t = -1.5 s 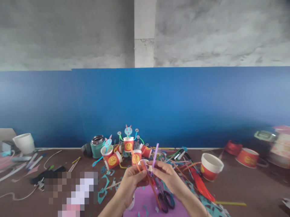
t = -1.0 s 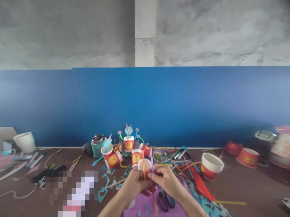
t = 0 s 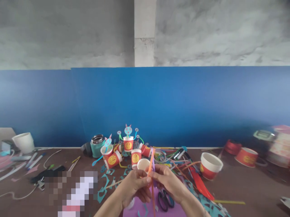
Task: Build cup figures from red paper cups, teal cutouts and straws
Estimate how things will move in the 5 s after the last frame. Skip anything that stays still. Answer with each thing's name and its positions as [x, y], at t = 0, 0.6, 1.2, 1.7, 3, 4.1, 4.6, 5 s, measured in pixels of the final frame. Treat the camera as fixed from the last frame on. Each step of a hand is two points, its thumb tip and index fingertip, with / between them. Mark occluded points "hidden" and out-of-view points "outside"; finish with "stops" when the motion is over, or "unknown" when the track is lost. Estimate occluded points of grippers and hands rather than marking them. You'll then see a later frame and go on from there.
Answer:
red paper cup with yellow emblem: [144, 167] [144, 167] [144, 167] [144, 167] [144, 167] [145, 175] stops
bundle of orange and purple straws: [151, 175] [153, 175] [153, 175] [149, 174] [154, 174] [157, 171] [156, 171] [154, 174]
left hand: [153, 175]/[149, 182] [148, 172]/[150, 184] [150, 177]/[150, 189] [156, 175]/[155, 186] [156, 180]/[156, 189] [147, 178]/[141, 163] [147, 179]/[142, 164] [151, 180]/[144, 166]
right hand: [148, 171]/[146, 174] [153, 167]/[149, 170] [151, 169]/[148, 171] [148, 167]/[149, 169] [151, 169]/[151, 172] [152, 170]/[146, 169] [152, 170]/[145, 169] [148, 173]/[143, 173]

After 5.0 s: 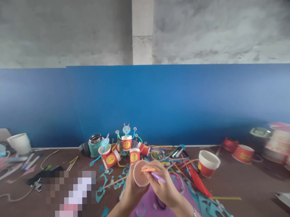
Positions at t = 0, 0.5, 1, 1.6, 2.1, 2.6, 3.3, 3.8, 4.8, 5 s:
red paper cup with yellow emblem: [141, 174] [144, 174] [153, 186] [146, 178] [148, 182] [147, 180] [145, 177] [143, 170] [139, 170] [139, 170]
bundle of orange and purple straws: [152, 172] [147, 173] [156, 183] [150, 179] [151, 185] [149, 181] [145, 179] [140, 178] [143, 176] [144, 177]
left hand: [149, 179]/[142, 164] [151, 182]/[145, 165] [160, 205]/[157, 179] [155, 190]/[150, 169] [153, 195]/[151, 173] [153, 192]/[150, 171] [147, 180]/[146, 168] [144, 179]/[137, 164] [141, 176]/[134, 162] [141, 174]/[134, 161]
right hand: [146, 172]/[141, 172] [150, 167]/[147, 159] [153, 159]/[151, 166] [150, 171]/[155, 182] [155, 180]/[152, 184] [157, 179]/[155, 184] [145, 178]/[143, 179] [149, 182]/[142, 170] [144, 198]/[155, 208] [146, 194]/[157, 206]

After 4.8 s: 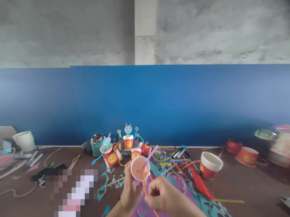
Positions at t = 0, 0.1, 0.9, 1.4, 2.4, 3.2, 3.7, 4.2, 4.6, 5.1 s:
red paper cup with yellow emblem: [140, 169] [140, 170] [147, 179] [147, 179] [153, 185] [150, 182] [149, 180] [147, 176] [148, 178] [154, 187]
bundle of orange and purple straws: [145, 176] [145, 177] [153, 188] [156, 191] [155, 192] [151, 182] [149, 177] [147, 173] [150, 175] [155, 185]
left hand: [142, 175]/[136, 162] [143, 174]/[135, 161] [151, 187]/[144, 168] [150, 185]/[147, 169] [158, 201]/[151, 176] unknown
right hand: [146, 198]/[156, 208] [148, 193]/[158, 206] [153, 178]/[154, 189] [153, 179]/[155, 188] [155, 164]/[154, 171] [162, 164]/[155, 155] [154, 171]/[153, 173] [161, 170]/[157, 172] [166, 171]/[162, 175] [163, 186]/[159, 188]

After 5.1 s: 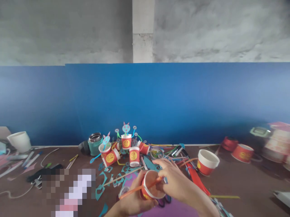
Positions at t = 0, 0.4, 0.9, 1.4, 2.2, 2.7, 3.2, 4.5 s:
red paper cup with yellow emblem: [151, 186] [150, 185] [149, 184] [148, 179] [150, 183] [149, 182] [149, 181] [147, 178]
bundle of orange and purple straws: [153, 183] [152, 179] [152, 178] [149, 175] [152, 179] [152, 177] [149, 175] [148, 173]
left hand: [158, 207]/[154, 176] [156, 203]/[155, 175] [156, 204]/[155, 173] [155, 197]/[153, 167] [155, 203]/[154, 170] [155, 201]/[153, 170] [154, 198]/[153, 173] [154, 193]/[151, 171]
right hand: [161, 184]/[157, 186] [156, 182]/[146, 171] [153, 180]/[152, 185] [156, 176]/[152, 175] [157, 184]/[154, 186] [156, 182]/[152, 181] [150, 171]/[152, 182] [154, 176]/[150, 171]

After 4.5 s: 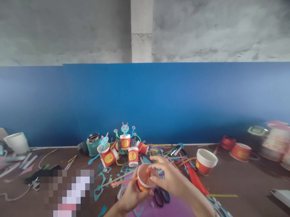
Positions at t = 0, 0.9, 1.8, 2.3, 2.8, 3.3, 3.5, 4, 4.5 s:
red paper cup with yellow emblem: [146, 178] [139, 170] [142, 170] [146, 171] [142, 185] [144, 189] [146, 193] [145, 199] [145, 196]
bundle of orange and purple straws: [147, 174] [139, 164] [141, 161] [144, 163] [140, 168] [143, 170] [145, 171] [145, 176] [145, 172]
left hand: [153, 193]/[150, 171] [143, 179]/[141, 163] [145, 178]/[145, 164] [131, 161]/[133, 157] [136, 161]/[140, 159] [139, 165]/[144, 162] [140, 166]/[147, 165] [144, 167]/[150, 176] [145, 170]/[148, 173]
right hand: [152, 176]/[149, 171] [149, 163]/[149, 168] [148, 174]/[146, 160] [147, 174]/[144, 162] [147, 173]/[144, 167] [148, 160]/[146, 169] [147, 162]/[147, 174] [146, 163]/[142, 164] [147, 160]/[144, 164]

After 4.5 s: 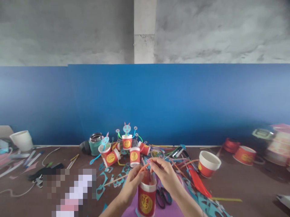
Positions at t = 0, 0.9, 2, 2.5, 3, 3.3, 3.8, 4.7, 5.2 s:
red paper cup with yellow emblem: [147, 197] [147, 202] [141, 169] [144, 174] [143, 184] [145, 186] [143, 181] [148, 186] [145, 185]
bundle of orange and purple straws: [147, 172] [147, 176] [141, 159] [145, 162] [143, 167] [145, 172] [143, 166] [149, 177] [146, 170]
left hand: [147, 170]/[150, 174] [152, 177]/[153, 183] [147, 170]/[137, 155] [147, 178]/[142, 156] [138, 169]/[135, 159] [142, 176]/[140, 161] unknown
right hand: [149, 161]/[146, 164] [148, 166]/[146, 172] [150, 164]/[148, 158] [143, 176]/[142, 163] [157, 161]/[152, 165] [152, 166]/[159, 178] [150, 170]/[150, 161] [154, 177]/[152, 187] [153, 166]/[150, 167]

